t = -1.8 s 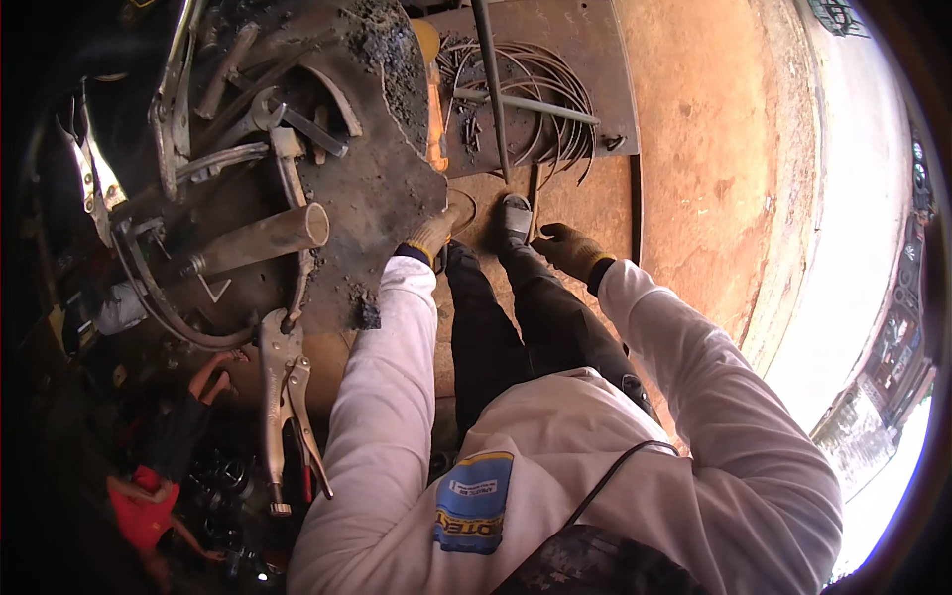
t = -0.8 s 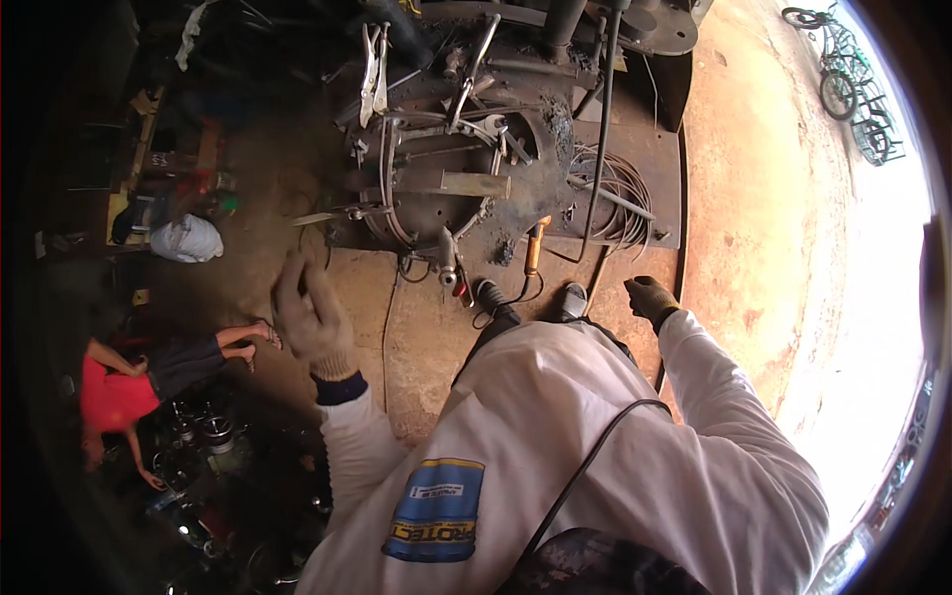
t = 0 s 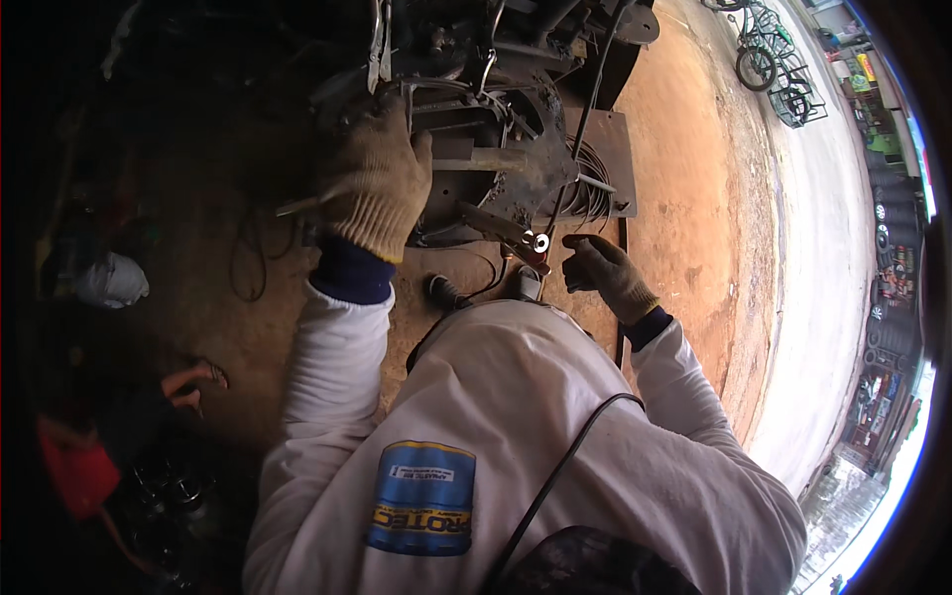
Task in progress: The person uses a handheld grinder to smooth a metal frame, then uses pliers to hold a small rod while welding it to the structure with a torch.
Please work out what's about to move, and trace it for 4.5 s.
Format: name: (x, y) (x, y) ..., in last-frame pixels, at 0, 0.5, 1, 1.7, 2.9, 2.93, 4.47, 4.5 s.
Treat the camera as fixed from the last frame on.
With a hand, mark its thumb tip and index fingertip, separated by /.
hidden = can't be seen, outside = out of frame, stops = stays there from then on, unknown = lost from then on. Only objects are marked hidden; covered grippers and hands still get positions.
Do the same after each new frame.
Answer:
locking pliers with red lever: (504, 234) (537, 243) (544, 244) (547, 221) (498, 160) (495, 166) (451, 275) (452, 275)
metal-handled hammer: hidden hidden hidden hidden (534, 45) (534, 45) (456, 46) (449, 46)
left hand: (431, 132)/(404, 120) (556, 258)/(545, 220) (556, 258)/(542, 231) (565, 236)/(552, 217) (502, 132)/(516, 118) (505, 141)/(511, 124) (417, 209)/(420, 206) (416, 206)/(422, 206)
right hand: (580, 244)/(564, 243) (554, 244)/(517, 239) (519, 293)/(504, 255) (567, 266)/(550, 265) (578, 97)/(562, 82) (565, 91)/(555, 73) (534, 55)/(479, 28) (520, 52)/(462, 32)

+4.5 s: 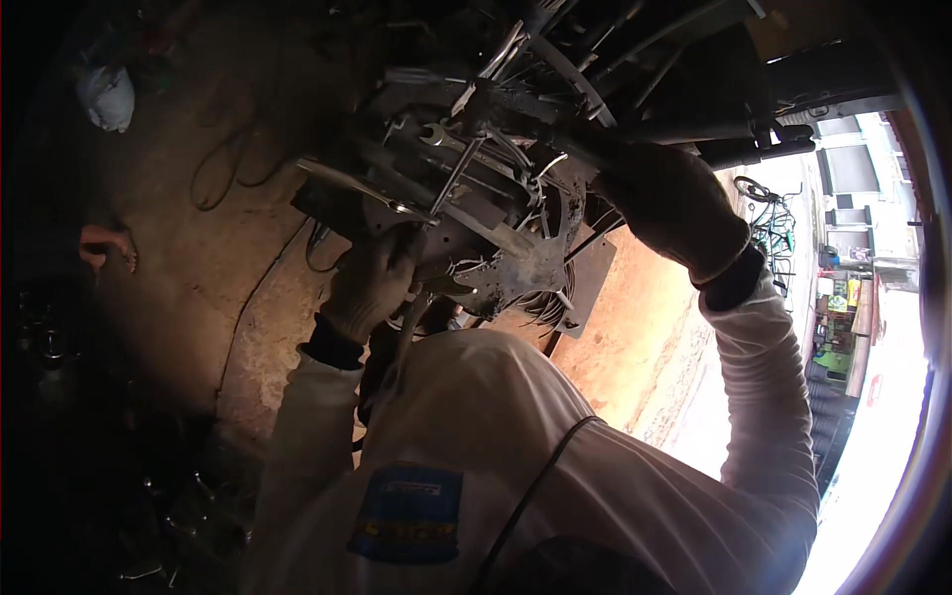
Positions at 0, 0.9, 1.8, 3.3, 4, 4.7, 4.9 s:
metal-handled hammer: (550, 128) (589, 69) (591, 40) (514, 142) (505, 181) (540, 130) (523, 196)
right hand: (604, 177)/(577, 130) (618, 133)/(581, 79) (601, 129)/(585, 81) (566, 191)/(532, 145) (542, 233)/(527, 202) (547, 219)/(559, 137) (536, 247)/(548, 183)

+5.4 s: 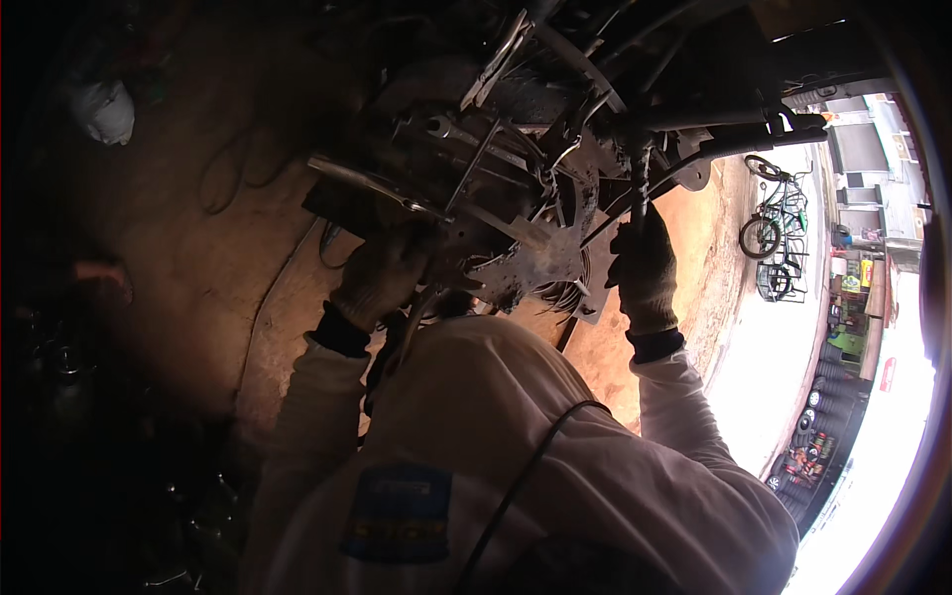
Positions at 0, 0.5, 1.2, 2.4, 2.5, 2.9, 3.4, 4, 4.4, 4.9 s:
locking pliers with red lever: (418, 309) (387, 345) (504, 285) (584, 202) (586, 197) (568, 184) (548, 187) (548, 189) (546, 188) (552, 194)
metal-handled hammer: (641, 178) (580, 147) (610, 173) hidden hidden hidden hidden hidden hidden hidden
left hand: (433, 240)/(432, 228) (382, 282)/(398, 284) (536, 249)/(544, 213) (566, 160)/(568, 154) (559, 159)/(576, 163) (553, 157)/(573, 153) (508, 152)/(541, 155) (511, 152)/(541, 158) (508, 144)/(545, 157) (519, 151)/(549, 158)
right hand: (624, 228)/(632, 197) (584, 169)/(580, 156) (610, 245)/(581, 198) (592, 183)/(562, 184) (590, 197)/(563, 187) (573, 184)/(549, 187) (556, 191)/(534, 193) (607, 220)/(595, 241) (604, 217)/(603, 207) (600, 240)/(605, 194)

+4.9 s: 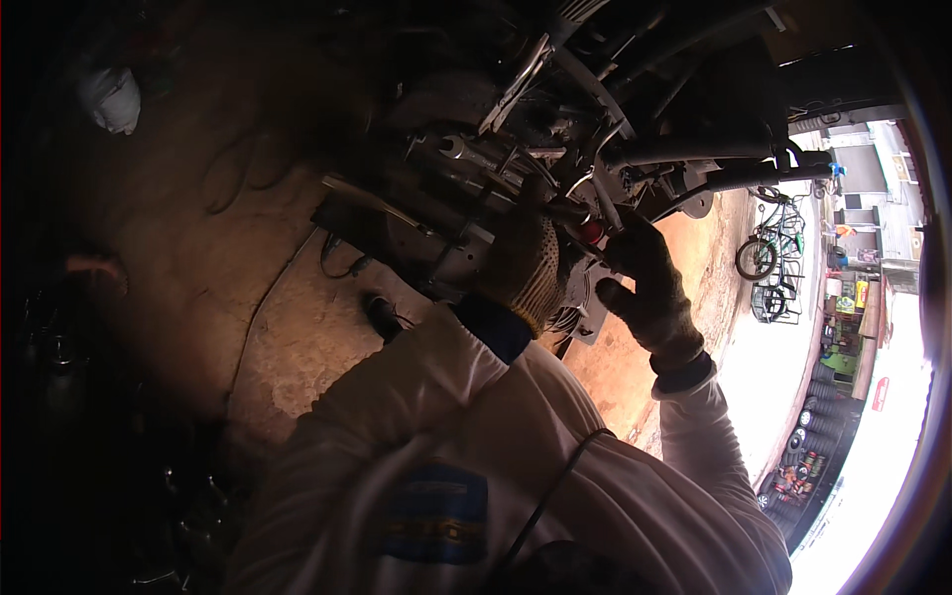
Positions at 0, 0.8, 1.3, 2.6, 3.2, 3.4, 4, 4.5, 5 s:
locking pliers with red lever: (565, 223) (576, 222) (582, 222) (586, 230) (582, 233) (585, 234) (585, 228) stops
left hand: (535, 179)/(563, 186) (591, 229)/(551, 178) (598, 226)/(566, 171) (590, 245)/(574, 178) (590, 243)/(571, 201) (588, 246)/(583, 201) (583, 227)/(580, 199) (570, 230)/(570, 190) (573, 249)/(568, 188)
right hand: (610, 271)/(616, 225) (587, 211)/(560, 205) (601, 192)/(578, 182) (619, 219)/(584, 210) (608, 218)/(580, 209) (607, 230)/(581, 211) (610, 229)/(580, 212) (591, 251)/(571, 215) (579, 259)/(565, 237)

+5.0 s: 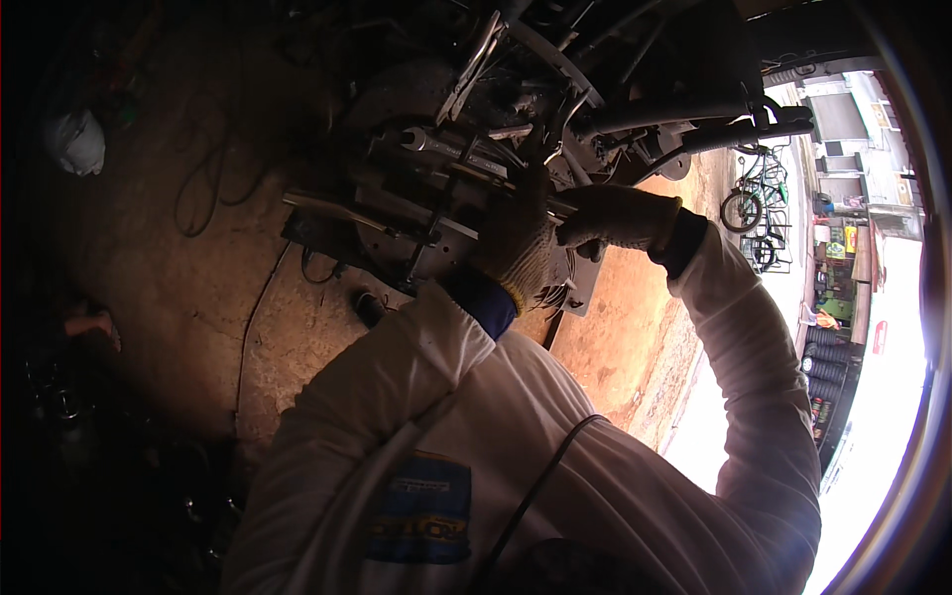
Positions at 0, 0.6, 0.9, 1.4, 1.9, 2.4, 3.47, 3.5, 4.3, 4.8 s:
locking pliers with red lever: (553, 204) (529, 201) (521, 199) (519, 195) (535, 194) stops
left hand: (549, 228)/(537, 166) (571, 285)/(568, 259) (539, 310)/(546, 275) (482, 321)/(494, 294) (360, 356)/(365, 348) (287, 422)/(284, 417) (186, 407)/(182, 410) (183, 406)/(180, 408) (137, 222)/(141, 211) (249, 72)/(246, 78)
right hand: (555, 241)/(539, 219) (559, 244)/(556, 240) (554, 245)/(554, 239) (548, 230)/(543, 222) (545, 369)/(553, 356) (490, 369)/(495, 361) (311, 323)/(325, 312) (297, 316)/(312, 303) (263, 160)/(277, 175) (266, 153)/(274, 168)

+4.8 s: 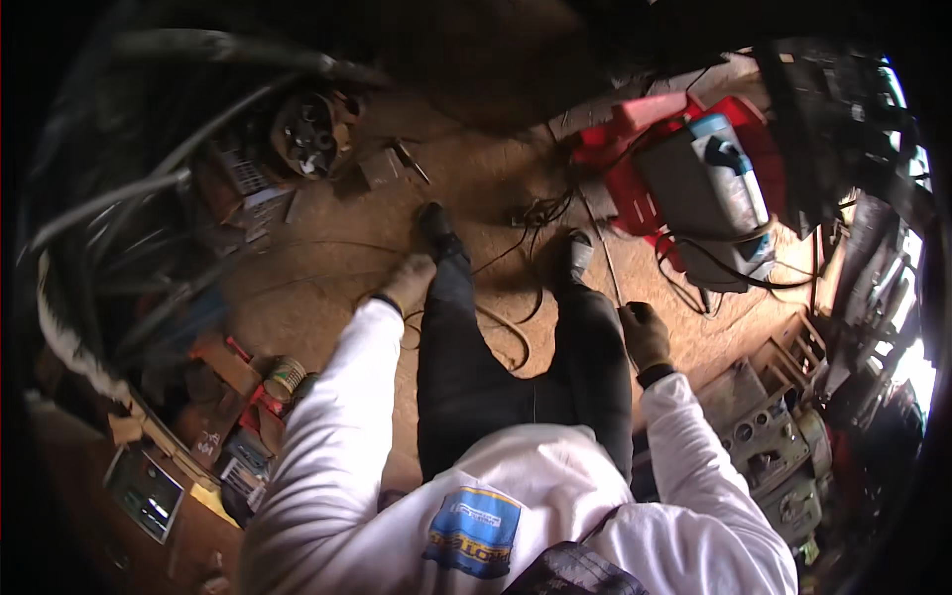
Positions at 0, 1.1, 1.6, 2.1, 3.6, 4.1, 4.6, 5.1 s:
small metal bar: (414, 164) (447, 156) (414, 164) (457, 322) hidden hidden hidden hidden
left hand: (434, 266)/(428, 266) (468, 181)/(457, 164) (424, 188)/(414, 185) (434, 316)/(431, 303) (854, 186)/(852, 153) (852, 175)/(842, 148) (863, 289)/(871, 255) (720, 398)/(711, 384)
right hand: (621, 310)/(629, 303) (560, 349)/(577, 332) (567, 342)/(583, 327) (611, 338)/(613, 330) (726, 412)/(719, 409) (755, 388)/(747, 386) (813, 315)/(806, 309) unknown

